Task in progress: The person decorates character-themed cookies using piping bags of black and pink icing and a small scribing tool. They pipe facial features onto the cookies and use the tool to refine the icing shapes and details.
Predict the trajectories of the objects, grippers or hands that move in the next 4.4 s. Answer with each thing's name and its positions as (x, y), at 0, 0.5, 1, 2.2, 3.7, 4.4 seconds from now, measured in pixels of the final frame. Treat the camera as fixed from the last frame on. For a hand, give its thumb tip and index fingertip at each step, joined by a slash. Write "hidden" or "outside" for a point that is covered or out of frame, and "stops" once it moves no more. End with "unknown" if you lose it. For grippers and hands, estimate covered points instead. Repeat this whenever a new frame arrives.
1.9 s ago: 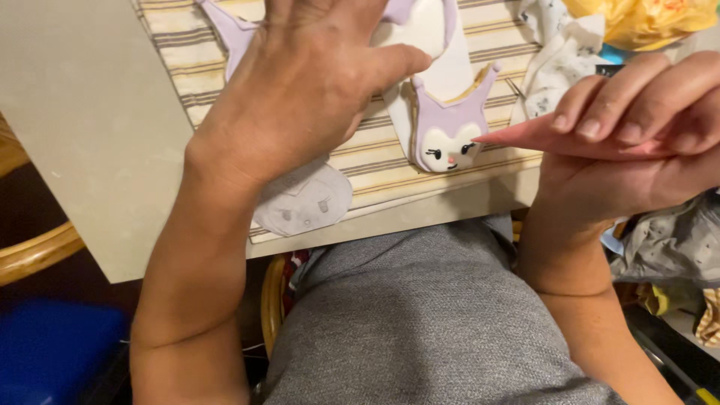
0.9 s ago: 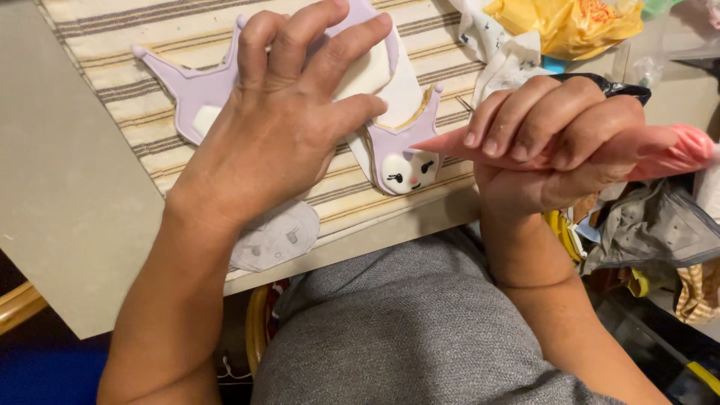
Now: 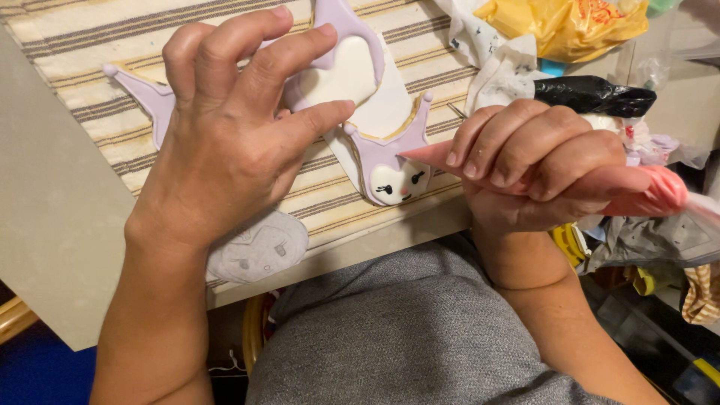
pink icing piping bag: (546, 175) (542, 177) (538, 178) (534, 188) (533, 192) (531, 195)
right hand: (657, 186)/(543, 185) (672, 198)/(537, 187) (649, 191)/(534, 189) (636, 213)/(522, 205) (636, 226)/(519, 212) (623, 236)/(513, 221)

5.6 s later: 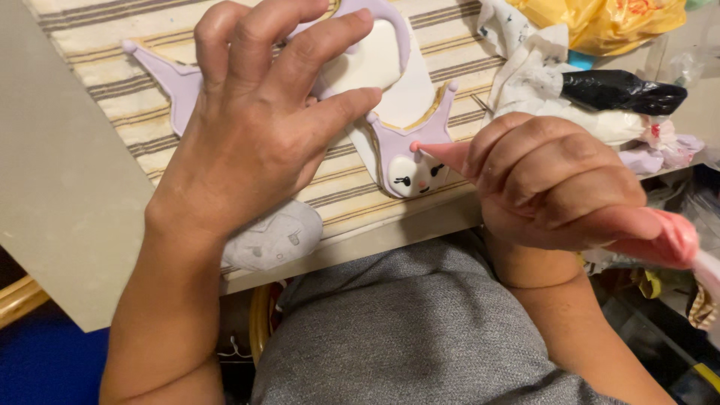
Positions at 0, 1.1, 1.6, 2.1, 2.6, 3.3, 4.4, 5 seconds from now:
pink icing piping bag: (557, 195) (574, 186) outside (614, 160) (571, 165) (574, 169) hidden hidden
scribing tool with yellow-green handle: (481, 104) (481, 104) (481, 104) (481, 104) (481, 104) (481, 104) (481, 104) (536, 149)
left hand: (337, 117)/(358, 107) (318, 113)/(352, 97) (326, 121)/(358, 102) (339, 119)/(362, 102) (345, 119)/(363, 103) (346, 124)/(364, 104) (343, 113)/(364, 104) (338, 116)/(368, 100)
right hand: (685, 230)/(548, 212) (715, 214)/(571, 193) outside/(686, 119) outside/(606, 161) (670, 177)/(553, 180) (691, 188)/(554, 185) unknown

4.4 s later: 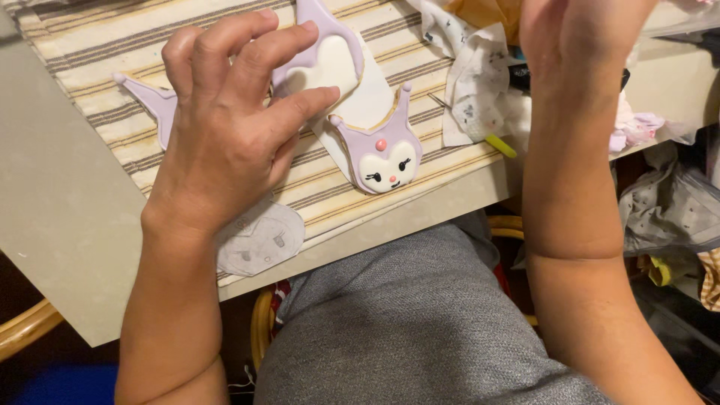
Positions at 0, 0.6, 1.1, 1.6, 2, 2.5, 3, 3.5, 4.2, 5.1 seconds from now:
scribing tool with yellow-green handle: (489, 137) (493, 135) (488, 186) (570, 222) (487, 129) (465, 133) (462, 132) (461, 143) (465, 153) (460, 160)
left hand: (308, 120)/(324, 108) (304, 123)/(326, 104) (361, 170)/(366, 132) (379, 191)/(355, 174) (306, 126)/(309, 95) (288, 118)/(305, 89) (286, 116)/(302, 92) (286, 119)/(305, 86) (288, 117)/(308, 93) (289, 117)/(311, 92)

